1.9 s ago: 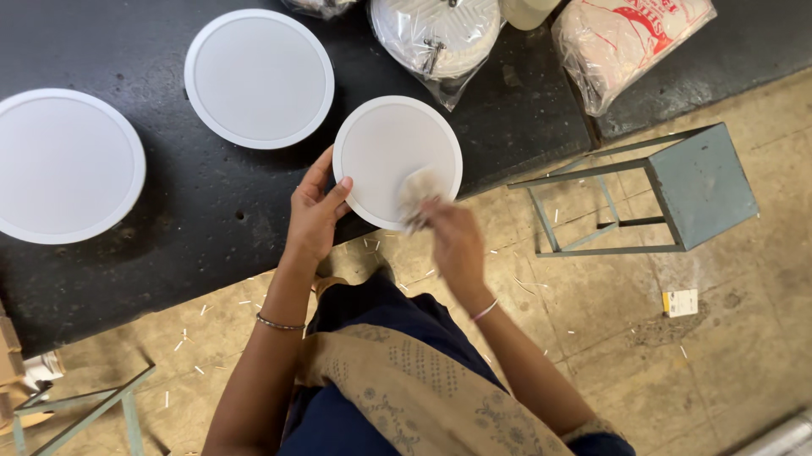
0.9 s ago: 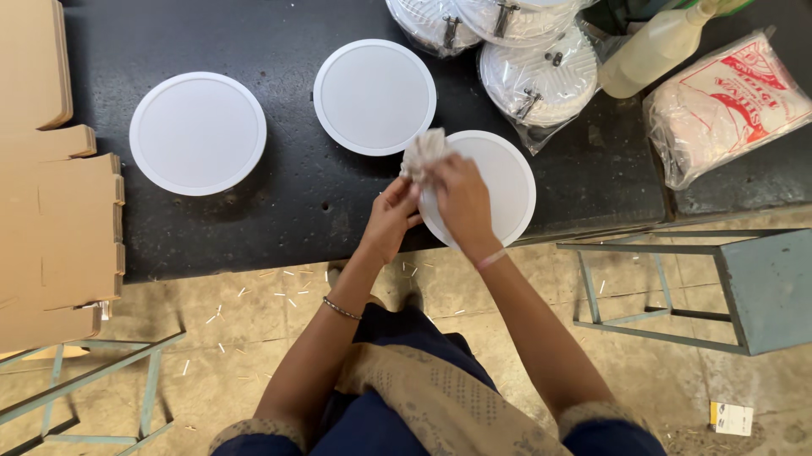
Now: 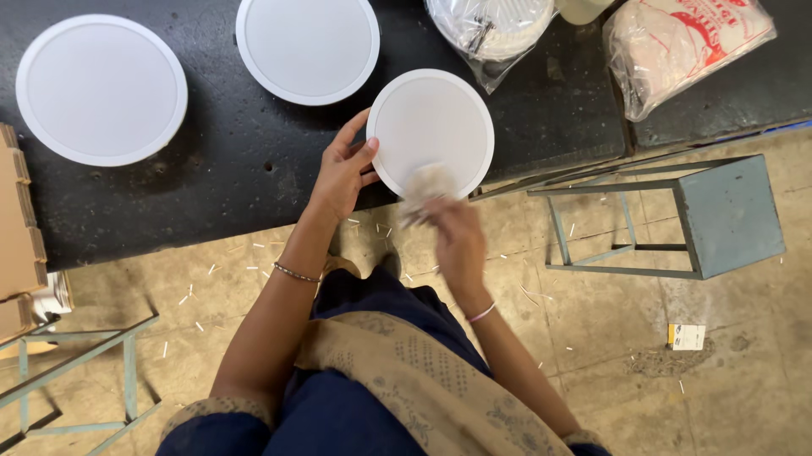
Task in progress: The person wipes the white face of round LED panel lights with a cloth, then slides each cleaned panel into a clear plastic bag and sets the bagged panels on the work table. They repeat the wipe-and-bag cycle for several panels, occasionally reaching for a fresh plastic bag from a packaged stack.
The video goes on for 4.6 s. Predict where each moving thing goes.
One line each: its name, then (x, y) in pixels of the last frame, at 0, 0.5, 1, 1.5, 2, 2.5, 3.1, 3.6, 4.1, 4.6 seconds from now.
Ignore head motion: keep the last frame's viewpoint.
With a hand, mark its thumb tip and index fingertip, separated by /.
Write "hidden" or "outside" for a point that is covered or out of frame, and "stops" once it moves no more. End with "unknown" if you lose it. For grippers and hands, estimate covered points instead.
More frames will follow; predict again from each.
round white LED panel: (430, 134) (326, 51) outside outside stops
round white LED panel: (307, 37) (307, 37) (307, 37) (307, 37) (307, 37) outside outside stops
round white LED panel: hidden outside outside outside outside outside (333, 50) (344, 96) (349, 102) (355, 104)
off-white wiping cloth: (426, 191) (428, 229) (377, 162) (350, 150) (373, 143) (324, 77) (488, 63) (404, 69) (334, 25) (370, 128)
left hand: (375, 140)/(371, 114) (244, 76)/(241, 49) outside outside outside outside (304, 88)/(307, 66) (296, 133)/(271, 109) (312, 141)/(288, 109) (303, 133)/(285, 106)
right hand: (439, 219)/(427, 204) (440, 228)/(426, 213) (388, 168)/(380, 149) (359, 154)/(355, 137) (382, 141)/(383, 123) (323, 65)/(322, 54) (490, 53)/(495, 30) (413, 84)/(416, 67) (352, 56)/(337, 36) (390, 146)/(359, 138)

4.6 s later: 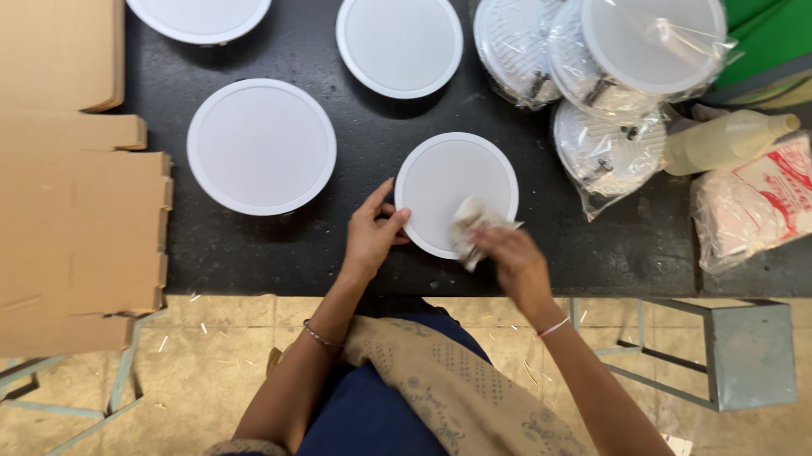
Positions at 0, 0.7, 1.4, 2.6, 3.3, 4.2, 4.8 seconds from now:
round white LED panel: (457, 195) (453, 194) (486, 174) stops
round white LED panel: outside outside outside (363, 104) (371, 233) (380, 229) (371, 236)
off-white wiping cloth: (475, 229) (491, 212) (456, 239) (476, 264) (353, 178) (333, 254) (416, 219)
left hand: (407, 213)/(393, 181) (404, 213)/(390, 181) (402, 96)/(381, 73) (290, 134)/(285, 135) (330, 270)/(322, 270) (325, 269)/(323, 251) (325, 275)/(314, 262)
right hand: (488, 249)/(464, 236) (504, 243)/(484, 215) (481, 259)/(466, 237) (489, 267)/(485, 249) (378, 201)/(352, 187) (353, 275)/(324, 267) (431, 249)/(408, 231)

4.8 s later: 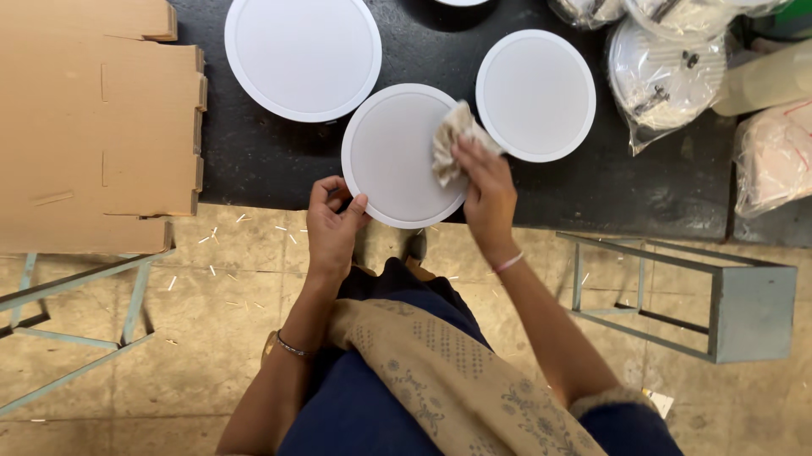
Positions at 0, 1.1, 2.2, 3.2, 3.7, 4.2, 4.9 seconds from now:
round white LED panel: (303, 47) (315, 24) outside outside stops
round white LED panel: (535, 95) (532, 80) outside outside stops
round white LED panel: (411, 156) (415, 158) (415, 158) (393, 156) (373, 91) (448, 101) (448, 101)
off-white wiping cloth: (458, 142) (541, 160) (488, 81) (567, 108) stops
left hand: (362, 195)/(349, 182) (300, 81)/(267, 51) outside (331, 125)/(330, 129) (315, 112)/(309, 111) (452, 152)/(432, 126) (506, 191)/(503, 185)
right hand: (472, 173)/(452, 150) (546, 159)/(564, 125) (498, 79)/(523, 45) (550, 192)/(570, 174) (656, 197)/(668, 182) (697, 181)/(714, 174) (646, 215)/(654, 205)

